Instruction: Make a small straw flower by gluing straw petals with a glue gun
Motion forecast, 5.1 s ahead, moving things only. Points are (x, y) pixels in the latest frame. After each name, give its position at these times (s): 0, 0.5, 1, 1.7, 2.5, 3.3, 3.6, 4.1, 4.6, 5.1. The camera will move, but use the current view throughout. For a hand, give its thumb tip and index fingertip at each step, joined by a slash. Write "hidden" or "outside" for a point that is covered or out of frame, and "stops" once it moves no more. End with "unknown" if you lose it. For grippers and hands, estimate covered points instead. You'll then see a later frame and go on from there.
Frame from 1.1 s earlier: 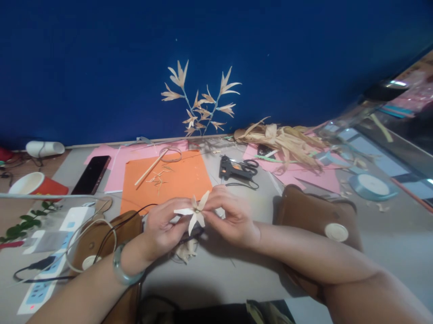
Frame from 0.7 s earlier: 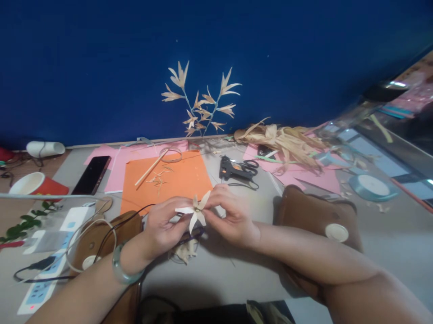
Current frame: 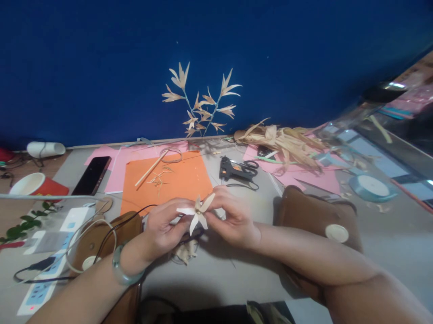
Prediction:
small straw flower on a thin stem: (198, 213) (198, 215) (199, 215) (198, 215) (199, 212) (182, 192) (180, 191) (180, 189) (185, 193) (198, 206)
left hand: (189, 216)/(196, 214) (191, 218)/(198, 213) (191, 219)/(198, 213) (191, 219)/(197, 214) (191, 215)/(197, 214) (182, 199)/(184, 196) (182, 197)/(183, 195) (182, 196)/(182, 194) (184, 200)/(186, 198) (191, 210)/(194, 209)
right hand: (205, 210)/(203, 214) (205, 211)/(203, 214) (205, 212)/(203, 215) (203, 212)/(203, 215) (204, 209)/(203, 214) (206, 200)/(201, 191) (204, 202)/(198, 200) (201, 207)/(195, 205) (201, 200)/(198, 196) (202, 205)/(202, 207)

